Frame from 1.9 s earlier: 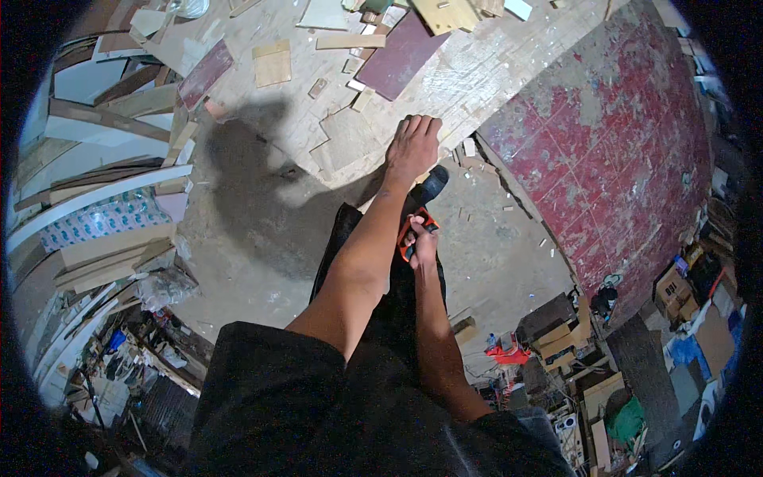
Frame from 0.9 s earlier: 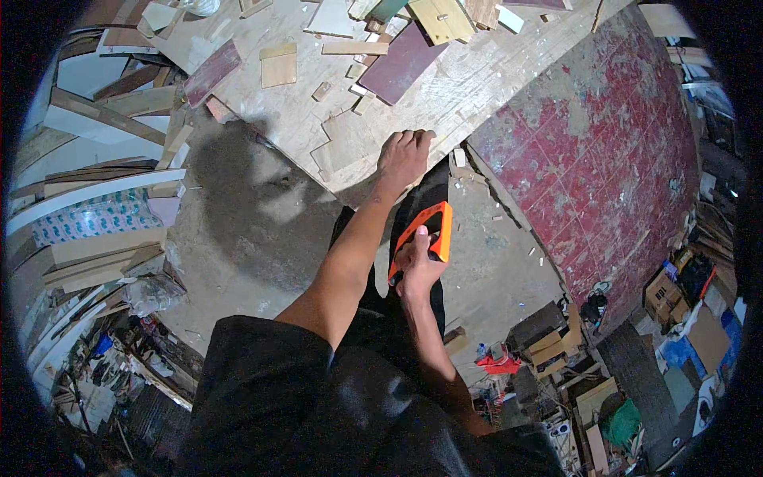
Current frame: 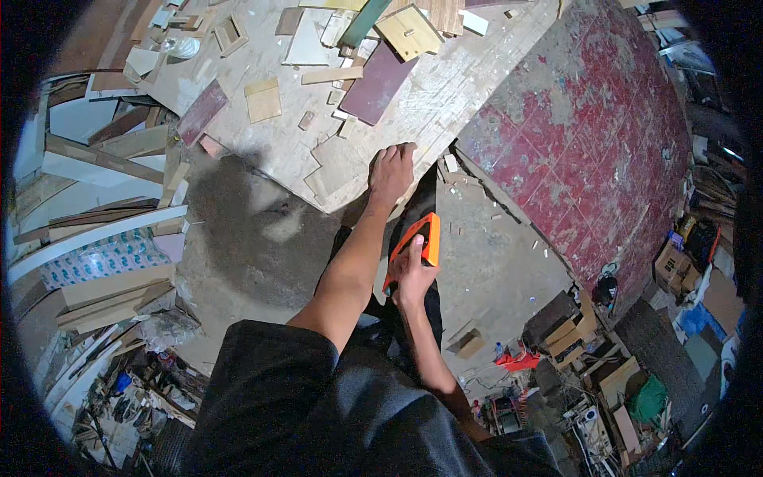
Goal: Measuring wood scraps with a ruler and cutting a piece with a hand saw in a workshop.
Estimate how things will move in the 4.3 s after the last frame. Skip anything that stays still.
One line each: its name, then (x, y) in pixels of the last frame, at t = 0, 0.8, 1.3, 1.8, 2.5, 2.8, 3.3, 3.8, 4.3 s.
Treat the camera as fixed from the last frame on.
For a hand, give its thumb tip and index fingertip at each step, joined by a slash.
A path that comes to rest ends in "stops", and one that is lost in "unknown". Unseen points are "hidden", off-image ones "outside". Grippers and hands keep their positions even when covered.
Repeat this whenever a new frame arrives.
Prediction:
hand saw with orange handle: (420, 217) (412, 224) (414, 221) (415, 215) (443, 248) (464, 249) (488, 245) (443, 288) (414, 287)
small thin plywood strip: hidden hidden hidden hidden (384, 215) (387, 211) (397, 280) (384, 359) (384, 364)
left hand: (409, 157)/(412, 146) (407, 158)/(411, 148) (408, 158)/(412, 148) (406, 157)/(411, 147) (402, 193)/(399, 183) (392, 207)/(387, 197) (393, 280)/(385, 264) (385, 348)/(401, 344) (378, 374)/(379, 365)
right hand: (419, 236)/(410, 256) (405, 245)/(391, 263) (407, 248)/(398, 268) (412, 229)/(402, 251) (444, 251)/(434, 267) (461, 252)/(452, 269) (465, 278)/(464, 280) (415, 364)/(431, 339) (404, 365)/(410, 354)

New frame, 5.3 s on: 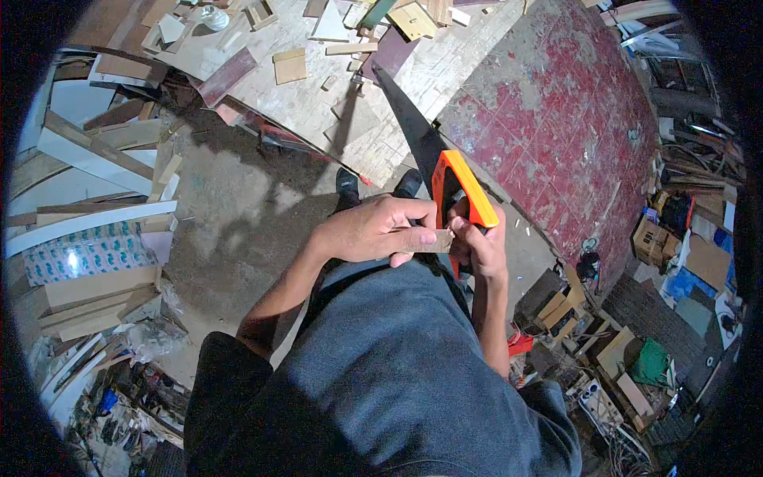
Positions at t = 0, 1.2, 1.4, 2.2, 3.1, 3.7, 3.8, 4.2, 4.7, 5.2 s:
hand saw with orange handle: (432, 153) (452, 152) (452, 153) (459, 168) (449, 93) (430, 84) (432, 85) (424, 90) stops
small thin plywood strip: (432, 241) (431, 235) (434, 243) (396, 249) (338, 211) (291, 192) (271, 175) (256, 133) (283, 123) (305, 82)
left hand: (432, 236)/(417, 242) (438, 231)/(425, 236) (439, 237)/(429, 244) (394, 232)/(391, 236) (324, 197)/(338, 205) (283, 180)/(300, 186) (266, 167)/(279, 161) (261, 144)/(263, 128) (273, 139)/(271, 128) (239, 169)/(239, 167)
right hand: (453, 222)/(454, 224) (453, 228)/(454, 228) (462, 230)/(461, 234) (420, 245)/(429, 242) (405, 142)/(410, 134) (380, 130)/(390, 122) (381, 129)/(391, 122) (344, 125)/(350, 128) (303, 111)/(308, 112) (312, 75)/(320, 70)

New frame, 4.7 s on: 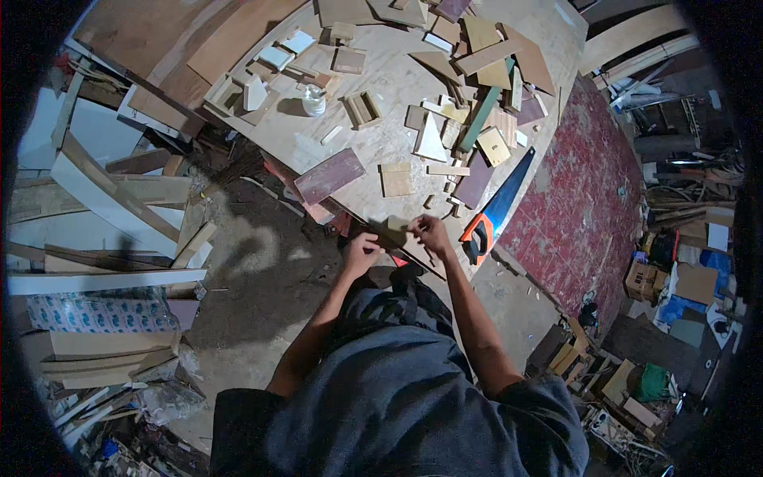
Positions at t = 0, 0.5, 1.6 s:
small thin plywood strip: (390, 234) (401, 190) (399, 195)
left hand: (383, 250)/(378, 237) (337, 269)/(334, 266) (388, 193)/(383, 191)
right hand: (409, 225)/(411, 226) (409, 185)/(414, 181) (415, 194)/(416, 190)

